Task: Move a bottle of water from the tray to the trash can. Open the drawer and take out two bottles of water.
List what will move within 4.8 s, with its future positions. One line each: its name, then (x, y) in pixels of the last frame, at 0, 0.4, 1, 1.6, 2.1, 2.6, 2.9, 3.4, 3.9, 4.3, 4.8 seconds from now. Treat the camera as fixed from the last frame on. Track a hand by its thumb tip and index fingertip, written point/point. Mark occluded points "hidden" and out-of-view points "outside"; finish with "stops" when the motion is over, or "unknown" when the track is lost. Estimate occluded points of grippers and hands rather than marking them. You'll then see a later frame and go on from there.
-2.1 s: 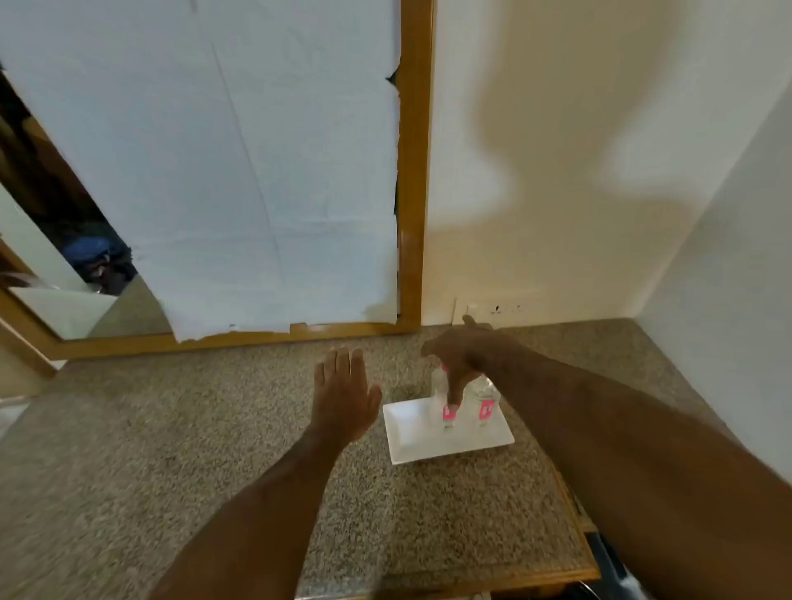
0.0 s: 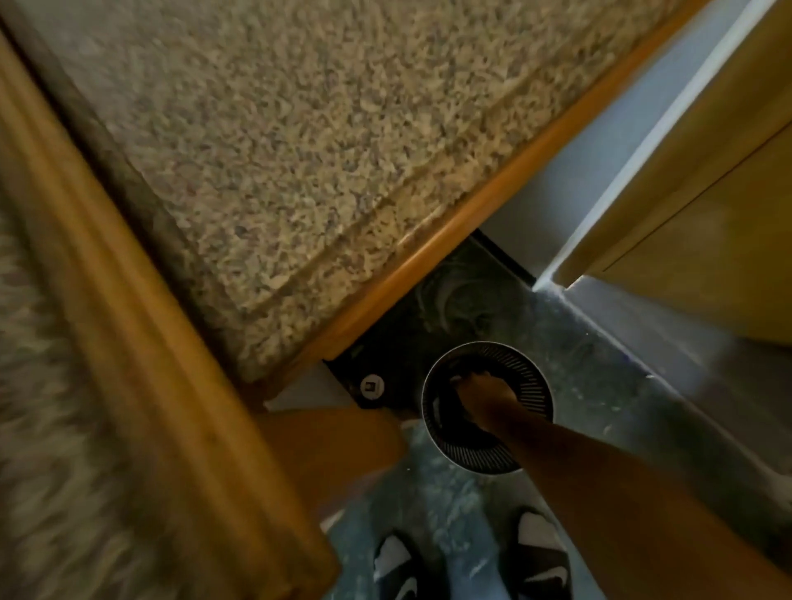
white mini fridge door: hidden hidden hidden (279, 547) (279, 547) (283, 537) (255, 559) (252, 562) (246, 583) outside outside

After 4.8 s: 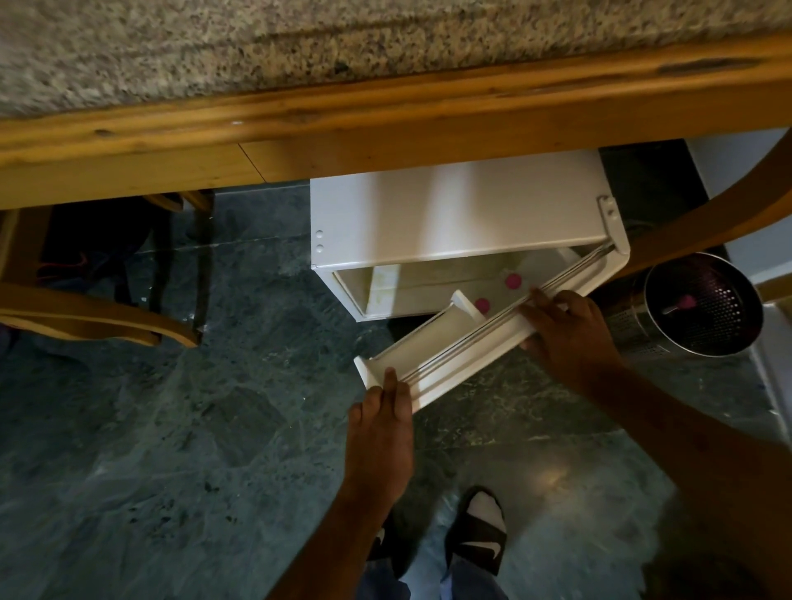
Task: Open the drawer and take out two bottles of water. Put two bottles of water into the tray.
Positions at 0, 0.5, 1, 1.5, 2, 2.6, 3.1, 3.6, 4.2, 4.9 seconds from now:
white mini fridge door: (489, 336) (503, 361) (536, 391) (564, 400) (577, 418) (577, 418) (577, 418) (577, 418) (577, 418) (515, 369)
clear water bottle with pink cap: (511, 283) (511, 283) (511, 283) (511, 283) (531, 322) (522, 320) (526, 307) (570, 307) outside (494, 288)
clear water bottle with pink cap: (483, 306) (483, 306) (483, 306) (483, 306) (483, 306) (546, 311) (596, 299) hidden hidden hidden
left hand: (406, 441)/(403, 384) (468, 507)/(451, 458) (497, 453)/(480, 457) (505, 329)/(522, 306) (510, 315)/(533, 319) (513, 315)/(517, 319) (499, 307)/(504, 301) (514, 298)/(525, 287) (735, 325)/(740, 296) (439, 338)/(448, 294)
right hand: (532, 354)/(530, 316) (549, 356)/(548, 334) (552, 374)/(577, 335) (581, 402)/(603, 365) (476, 365)/(531, 375) (506, 362)/(516, 362) (502, 348)/(510, 350) (659, 380)/(699, 389) outside (567, 460)/(597, 437)

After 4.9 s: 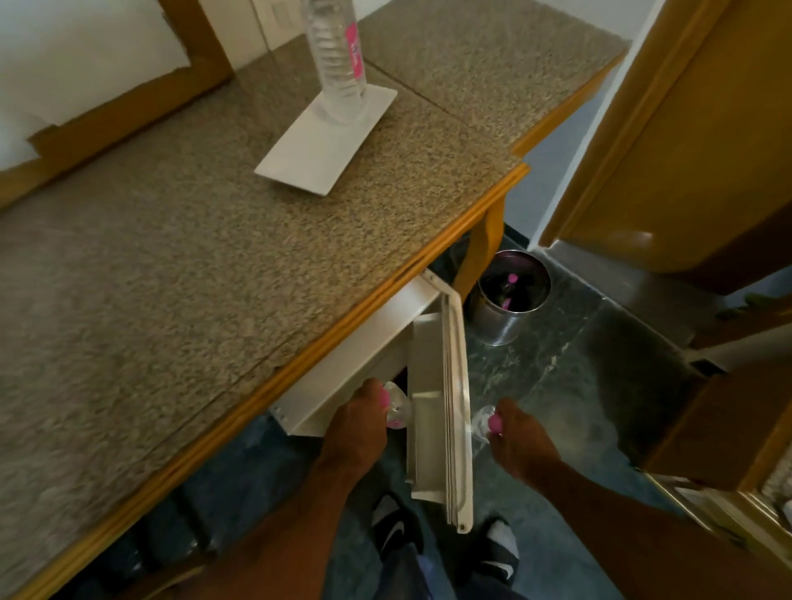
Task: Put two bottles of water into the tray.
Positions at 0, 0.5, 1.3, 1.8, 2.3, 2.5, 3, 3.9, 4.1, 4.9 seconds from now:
white mini fridge door: (445, 402) (385, 388) (366, 365) (431, 372) (431, 372) (431, 372) hidden hidden hidden hidden
clear water bottle with pink cap: (395, 406) (303, 431) (310, 455) (386, 389) (222, 100) outside outside (256, 22) stops
clear water bottle with pink cap: (486, 423) (380, 409) (378, 381) (453, 329) outside outside outside outside outside outside
left hand: (392, 429)/(380, 406) (306, 432)/(298, 419) (303, 460)/(301, 448) (345, 367)/(331, 372) (140, 27)/(90, 37) outside outside (224, 16)/(218, 20) (236, 17)/(234, 19) (232, 15)/(232, 4)
right hand: (492, 436)/(497, 413) (409, 415)/(410, 404) (407, 391)/(402, 374) (440, 319)/(426, 303) outside outside outside (298, 6)/outside (300, 4)/outside (299, 3)/outside

